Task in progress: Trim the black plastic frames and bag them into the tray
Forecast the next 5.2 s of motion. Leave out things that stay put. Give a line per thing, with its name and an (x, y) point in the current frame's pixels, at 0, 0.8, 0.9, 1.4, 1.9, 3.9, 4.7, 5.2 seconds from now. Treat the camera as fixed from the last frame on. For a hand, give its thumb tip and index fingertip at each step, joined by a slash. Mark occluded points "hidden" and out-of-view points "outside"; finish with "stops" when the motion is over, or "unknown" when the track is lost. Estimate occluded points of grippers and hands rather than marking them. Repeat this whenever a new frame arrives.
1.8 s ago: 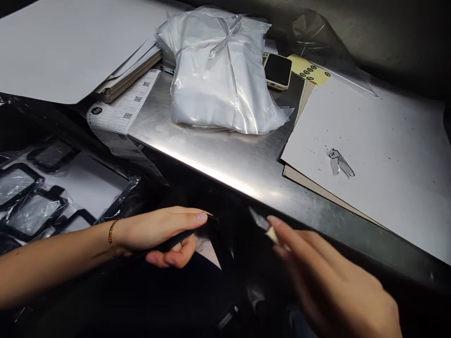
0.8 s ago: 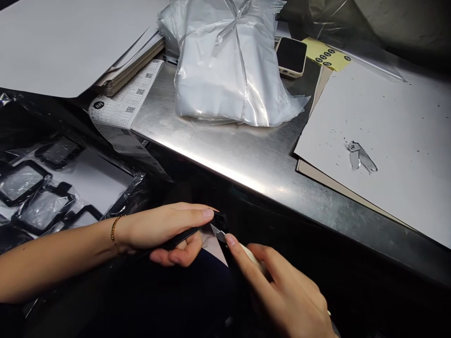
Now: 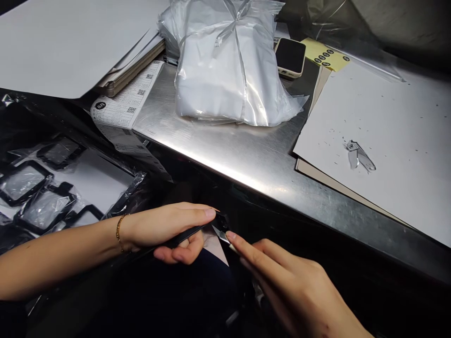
cream-handled utility knife: (236, 248) (250, 238) (252, 241) (250, 240) (277, 225) (358, 188) stops
black plastic frame: (210, 244) (233, 236) (232, 236) (231, 236) (232, 236) (169, 220) (119, 200) (197, 260)
clear plastic bag: hidden hidden hidden hidden hidden hidden (272, 117) (255, 201)
left hand: (220, 208)/(221, 233) (237, 196)/(214, 245) (237, 196)/(220, 246) (240, 195)/(239, 232) (236, 195)/(230, 237) (144, 198)/(147, 211) (136, 196)/(136, 197) (186, 238)/(179, 230)
right hand: (256, 261)/(227, 232) (276, 253)/(249, 223) (278, 256)/(250, 225) (281, 256)/(248, 224) (294, 232)/(285, 205) (228, 221)/(223, 200) (289, 96)/(276, 107) (193, 242)/(198, 247)

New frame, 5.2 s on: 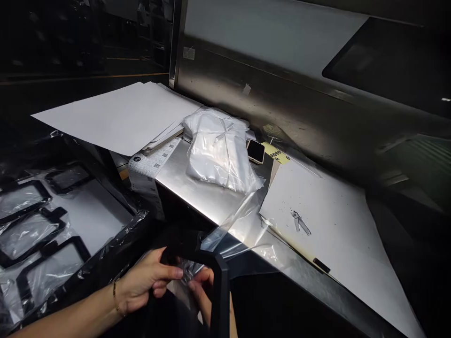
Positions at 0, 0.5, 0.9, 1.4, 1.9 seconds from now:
black plastic frame: (192, 293) (157, 293) (162, 309) (149, 327) (155, 313)
clear plastic bag: (236, 246) (227, 262) (219, 260) (213, 284) (188, 277)
left hand: (186, 272)/(179, 264) (156, 260)/(144, 259) (151, 257)/(154, 239) (164, 267)/(165, 285) (152, 265)/(148, 291)
right hand: (189, 278)/(190, 286) (222, 276)/(213, 274) (212, 246)/(204, 249) outside/(180, 328) (178, 314)/(174, 306)

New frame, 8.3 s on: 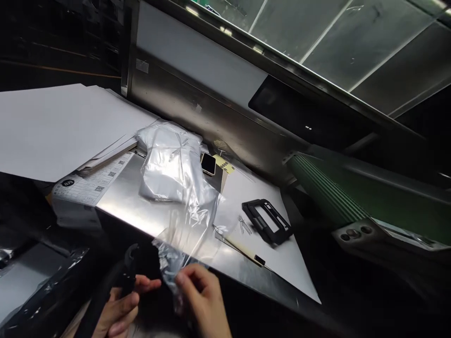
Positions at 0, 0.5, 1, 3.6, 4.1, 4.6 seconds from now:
black plastic frame: (113, 291) (108, 325) outside outside outside (24, 291)
clear plastic bag: (187, 239) (176, 293) (196, 329) outside outside (24, 291)
right hand: (178, 268)/(177, 279) (166, 331)/(159, 332) (198, 303)/(188, 312) unknown

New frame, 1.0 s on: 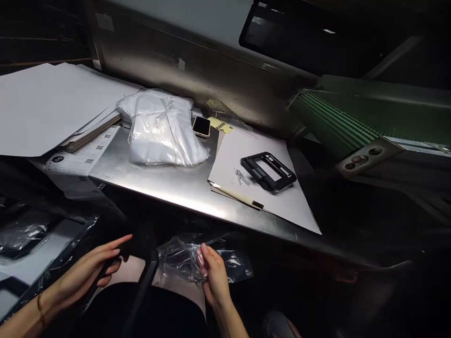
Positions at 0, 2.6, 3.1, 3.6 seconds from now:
black plastic frame: (127, 282) (128, 296) (2, 262) (68, 252)
clear plastic bag: (201, 260) (134, 284) (2, 262) (68, 252)
left hand: (124, 244)/(133, 232) (128, 292)/(132, 284) outside (42, 254)/(35, 256)

